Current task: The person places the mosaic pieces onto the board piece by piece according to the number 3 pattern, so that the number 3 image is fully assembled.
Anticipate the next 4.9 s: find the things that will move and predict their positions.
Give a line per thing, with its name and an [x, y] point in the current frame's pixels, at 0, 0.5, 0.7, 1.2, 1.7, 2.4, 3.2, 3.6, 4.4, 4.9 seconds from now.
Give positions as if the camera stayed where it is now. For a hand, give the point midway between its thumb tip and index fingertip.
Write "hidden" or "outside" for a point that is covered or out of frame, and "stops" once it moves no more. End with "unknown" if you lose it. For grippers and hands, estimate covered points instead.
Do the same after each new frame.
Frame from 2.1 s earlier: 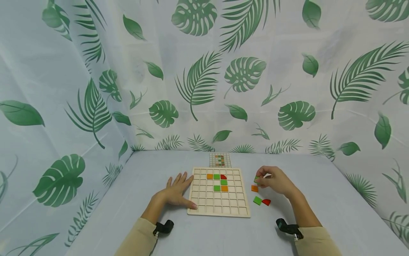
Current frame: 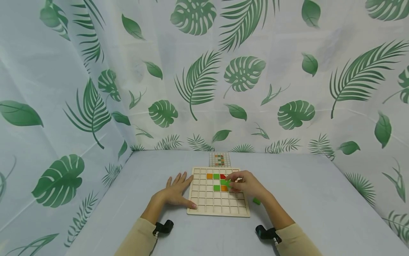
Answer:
green square tile: [228, 184] [226, 189] [226, 190] [225, 194] stops
right hand: [234, 182] [233, 187] [232, 188] [230, 191] [230, 193] [231, 194] [231, 194] [237, 182] [252, 179] [258, 183]

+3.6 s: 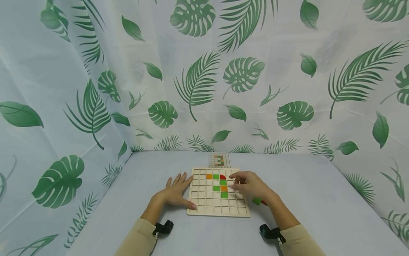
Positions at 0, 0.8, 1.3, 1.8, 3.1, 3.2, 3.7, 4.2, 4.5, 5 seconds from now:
red quarter-circle tile: [264, 203] [264, 203] [264, 203] [264, 203] [265, 200] [265, 200] [260, 185] [253, 179] [248, 180] [242, 181]
right hand: [237, 182] [251, 179] [257, 183] [261, 190] [271, 202] [271, 201] [263, 186] [258, 179] [254, 179] [248, 178]

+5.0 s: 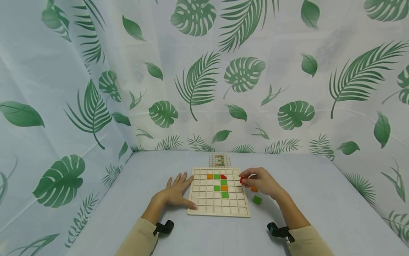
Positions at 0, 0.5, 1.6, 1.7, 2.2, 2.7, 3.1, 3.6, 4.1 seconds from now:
red quarter-circle tile: [243, 181] [236, 183] [227, 195] [226, 196] [226, 200] stops
right hand: [248, 178] [242, 182] [233, 194] [232, 194] [232, 198] [231, 201] stops

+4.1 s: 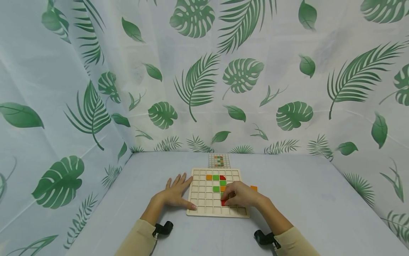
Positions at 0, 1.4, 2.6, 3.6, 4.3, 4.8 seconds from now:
green square tile: [256, 202] [256, 202] [256, 200] [253, 199] [242, 183] [235, 182]
right hand: [229, 203] [249, 184] [262, 201] [260, 199] [248, 181] [241, 180]

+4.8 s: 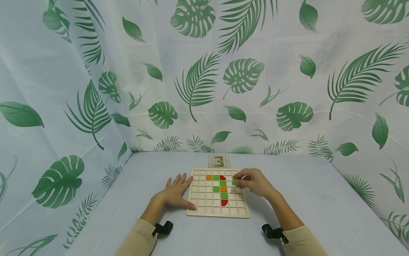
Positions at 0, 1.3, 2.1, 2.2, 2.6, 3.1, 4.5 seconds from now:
green square tile: [235, 182] [220, 190] [217, 199] [217, 201] stops
right hand: [241, 180] [225, 189] [222, 196] [222, 198] [222, 200] [223, 202] [236, 181]

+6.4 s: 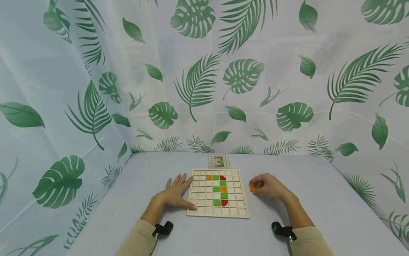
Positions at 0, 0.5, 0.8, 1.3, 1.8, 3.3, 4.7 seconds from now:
orange square tile: [253, 188] [253, 189] [253, 189] [249, 187] [242, 181] [211, 191] hidden
right hand: [257, 189] [257, 190] [258, 190] [256, 183] [249, 179] [217, 189] unknown

